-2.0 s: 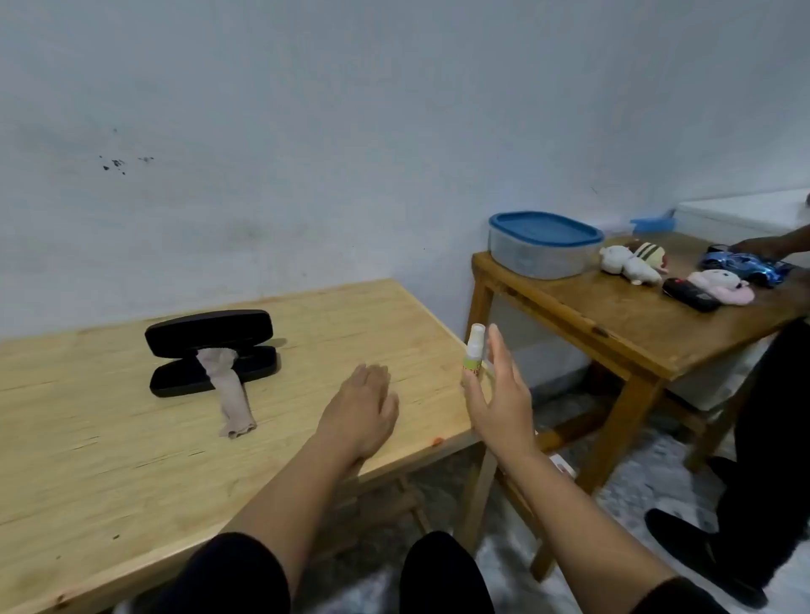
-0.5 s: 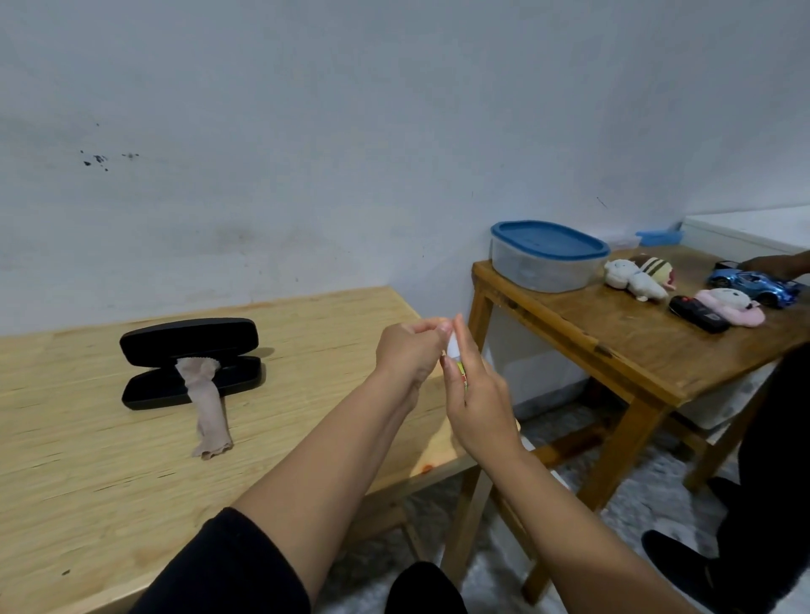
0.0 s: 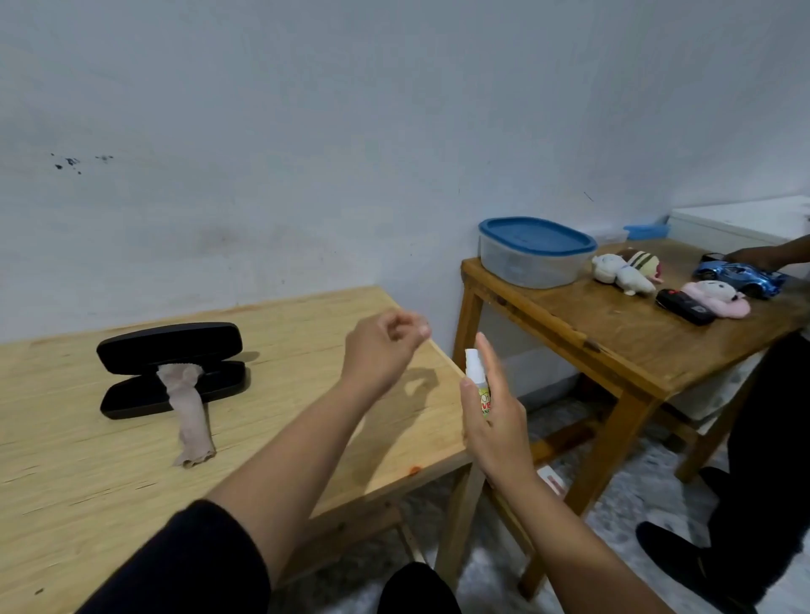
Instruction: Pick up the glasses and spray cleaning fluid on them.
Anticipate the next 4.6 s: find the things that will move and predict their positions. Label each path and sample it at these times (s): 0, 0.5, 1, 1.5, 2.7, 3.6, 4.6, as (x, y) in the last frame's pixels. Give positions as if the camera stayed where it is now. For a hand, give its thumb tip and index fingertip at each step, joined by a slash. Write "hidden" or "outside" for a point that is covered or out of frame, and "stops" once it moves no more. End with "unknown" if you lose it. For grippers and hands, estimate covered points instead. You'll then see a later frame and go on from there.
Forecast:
small spray bottle with green label: (480, 384) (483, 382) (473, 375) (423, 345) outside outside (89, 389)
clear plastic bottle cap: (419, 325) (432, 401) (434, 404) hidden hidden hidden hidden
clear-framed glasses: hidden hidden hidden outside outside outside (94, 375)
left hand: (430, 328)/(429, 326) (444, 402)/(438, 389) (444, 404)/(432, 381) (340, 356)/(326, 353) outside outside outside
right hand: (460, 373)/(475, 332) (467, 375)/(471, 344) (455, 369)/(460, 338) (408, 344)/(411, 308) outside outside (68, 384)/(66, 375)

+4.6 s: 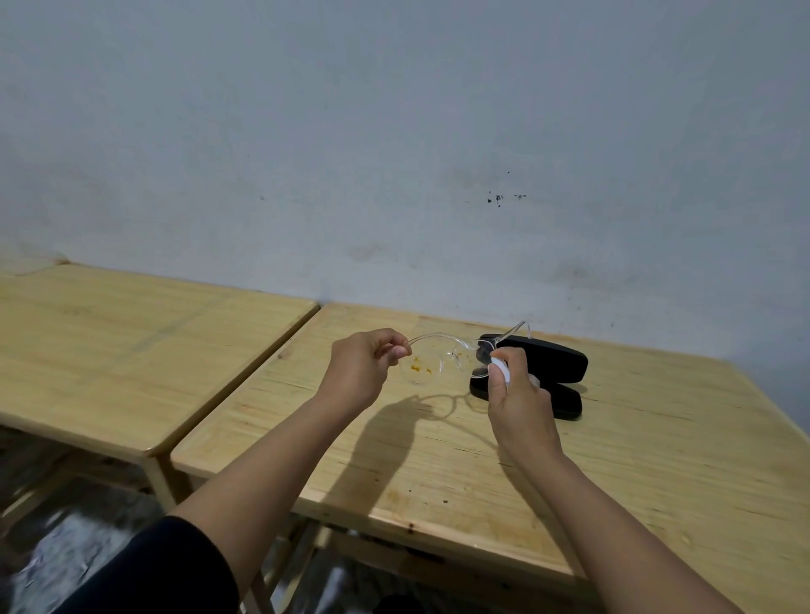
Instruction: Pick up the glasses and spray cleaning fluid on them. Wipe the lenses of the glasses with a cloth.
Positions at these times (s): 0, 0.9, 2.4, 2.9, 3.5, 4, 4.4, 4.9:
small spray bottle with green label: (501, 373) (508, 391) outside outside outside stops
clear-framed glasses: (456, 354) (457, 334) (576, 331) (631, 353) (621, 339) (526, 309) (423, 326) (408, 345)
beige cleaning cloth: (534, 381) (534, 381) (534, 381) (534, 381) (534, 381) (534, 381) (534, 381) (535, 438)
left hand: (397, 347)/(409, 353) (398, 332)/(407, 338) (555, 336)/(561, 342) (622, 354)/(625, 359) (613, 336)/(615, 343) (498, 302)/(504, 308) (380, 321)/(388, 325) (368, 335)/(374, 339)
right hand: (492, 365)/(489, 357) (517, 356)/(508, 344) outside outside outside (680, 405)/(690, 382) (521, 383)/(521, 373) (509, 385)/(495, 377)

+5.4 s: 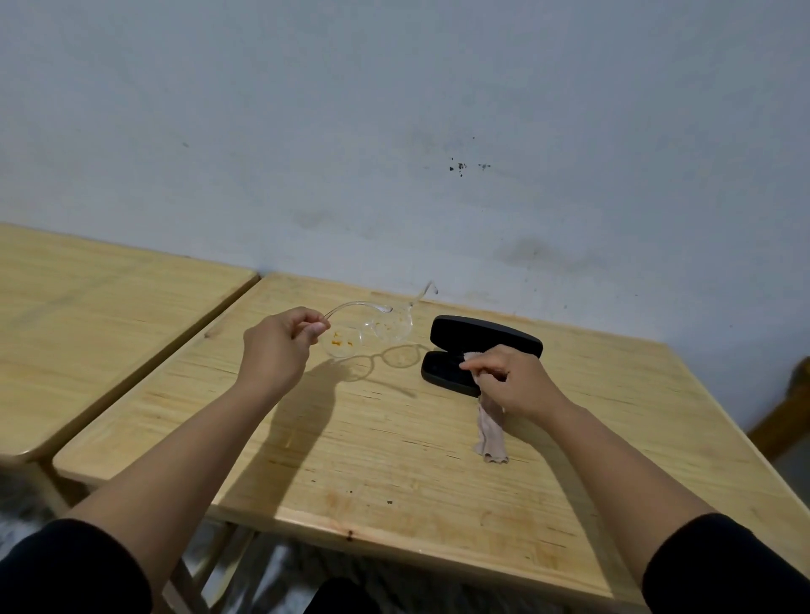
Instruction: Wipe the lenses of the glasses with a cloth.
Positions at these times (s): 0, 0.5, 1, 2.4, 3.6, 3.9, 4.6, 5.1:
clear-framed glasses: (368, 327) (388, 336) (450, 362) (525, 384) (515, 383) (501, 390) (513, 395) (526, 394)
beige cleaning cloth: (490, 418) (481, 417) (486, 362) (543, 379) (536, 379) (506, 390) (540, 397) (539, 380)
left hand: (320, 319)/(328, 324) (337, 329)/(345, 332) (401, 355)/(409, 359) (458, 364)/(473, 377) (456, 361)/(471, 371) (442, 357)/(457, 371) (453, 365)/(468, 381) (446, 379)/(481, 390)
right hand: (481, 373)/(459, 366) (482, 407)/(475, 413) (490, 375)/(488, 367) (556, 384)/(551, 362) (544, 388)/(539, 361) (521, 397)/(509, 384) (563, 405)/(555, 386) (552, 388)/(542, 367)

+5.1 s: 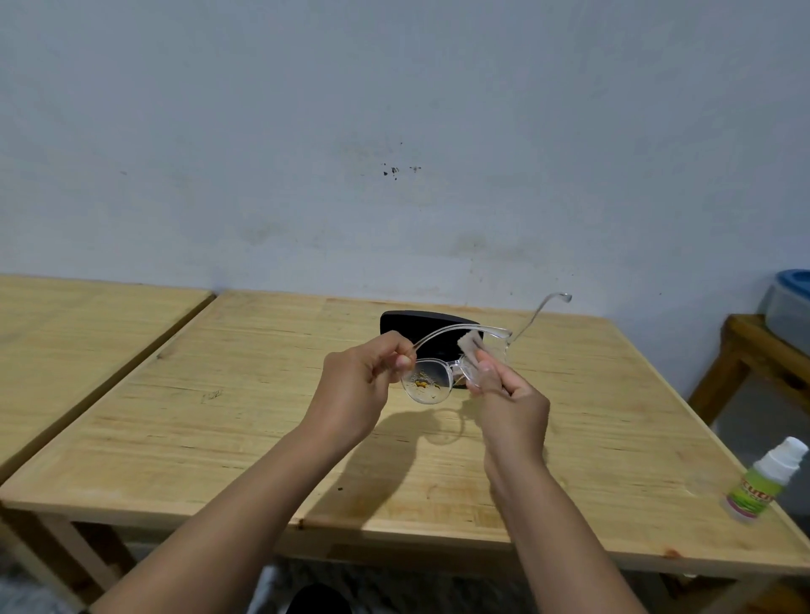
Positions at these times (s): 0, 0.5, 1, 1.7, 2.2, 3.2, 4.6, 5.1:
clear-framed glasses: (453, 370) (433, 376) (464, 379) (447, 361) (430, 367) (418, 353) (456, 373) (455, 353)
beige cleaning cloth: (471, 358) (456, 393) (496, 366) (455, 356) (463, 385) (445, 398) (409, 411) (440, 379)
left hand: (381, 366)/(410, 370) (373, 348)/(390, 363) (388, 374)/(419, 385) (373, 360)/(405, 359) (357, 349)/(384, 353) (347, 363)/(379, 358) (391, 373)/(407, 374) (392, 378)/(416, 387)
right hand: (482, 363)/(471, 345) (466, 389)/(454, 391) (513, 366)/(509, 354) (471, 354)/(461, 354) (471, 393)/(466, 396) (451, 399)/(448, 395) (405, 394)/(393, 386) (456, 375)/(447, 367)

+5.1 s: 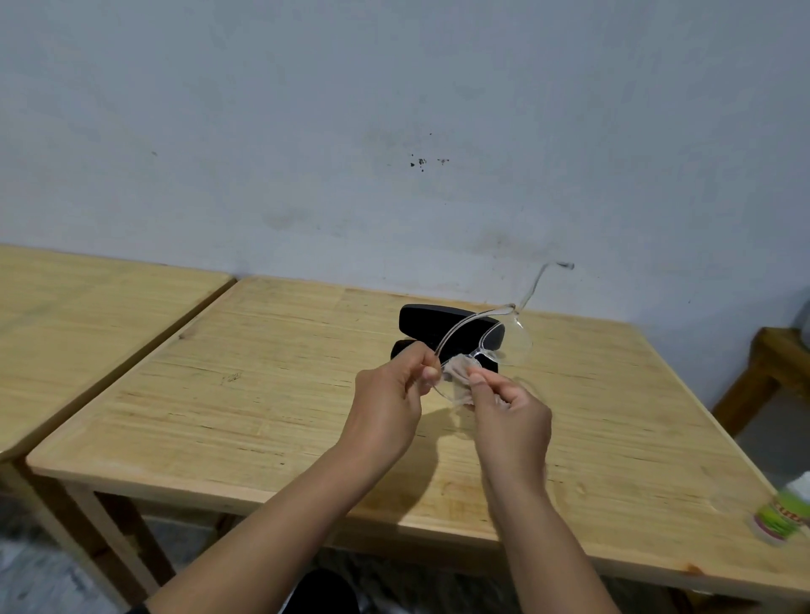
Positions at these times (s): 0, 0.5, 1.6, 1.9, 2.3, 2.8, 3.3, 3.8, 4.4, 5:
clear-framed glasses: (478, 351) (490, 358) (484, 353) (493, 358) (472, 357) (458, 354) (481, 354) (482, 362) (485, 353) (468, 364)
beige cleaning cloth: (461, 376) (454, 392) (460, 368) (463, 381) (436, 398) (437, 387) (441, 387) (438, 404) (449, 385) (432, 396)
left hand: (412, 371)/(437, 382) (422, 373)/(447, 381) (406, 377)/(438, 383) (417, 374)/(451, 371) (401, 373)/(436, 371) (387, 366)/(413, 372) (413, 375)/(426, 386) (406, 370)/(426, 381) (418, 375)/(439, 382) (388, 370)/(417, 370)
right hand: (477, 373)/(469, 364) (457, 377)/(449, 364) (471, 380)/(460, 358) (467, 365)/(453, 360) (437, 365)/(423, 374) (444, 372)/(436, 374) (449, 370)/(438, 361) (435, 382)/(418, 384) (453, 375)/(446, 355) (444, 391)/(430, 385)

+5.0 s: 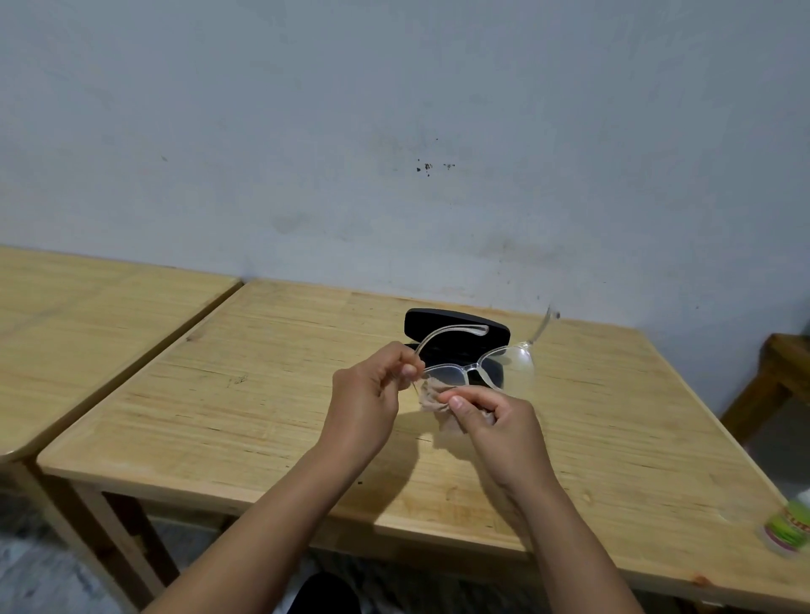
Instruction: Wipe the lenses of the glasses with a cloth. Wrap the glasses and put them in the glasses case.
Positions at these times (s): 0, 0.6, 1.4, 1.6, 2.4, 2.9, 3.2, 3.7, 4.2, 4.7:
clear-framed glasses: (473, 368) (394, 327) (253, 370) (252, 370) (263, 369) stops
beige cleaning cloth: (438, 400) (444, 397) (403, 418) (403, 415) (470, 409) (478, 425) (477, 433) (465, 410) (464, 396) (465, 393)
left hand: (393, 374)/(422, 374) (324, 341)/(337, 342) (204, 394)/(223, 371) (209, 399)/(226, 373) (447, 385)/(453, 384) (475, 393)/(481, 382) (473, 380)/(477, 383) (455, 353)/(461, 349) (447, 329)/(453, 324) (433, 320)/(434, 315)
right hand: (450, 396)/(435, 389) (453, 394)/(447, 383) (405, 416)/(400, 406) (407, 411)/(402, 403) (474, 405)/(473, 387) (488, 396)/(488, 379) (487, 388)/(494, 369) (520, 365)/(519, 367) (527, 365)/(505, 361) (543, 374)/(555, 360)

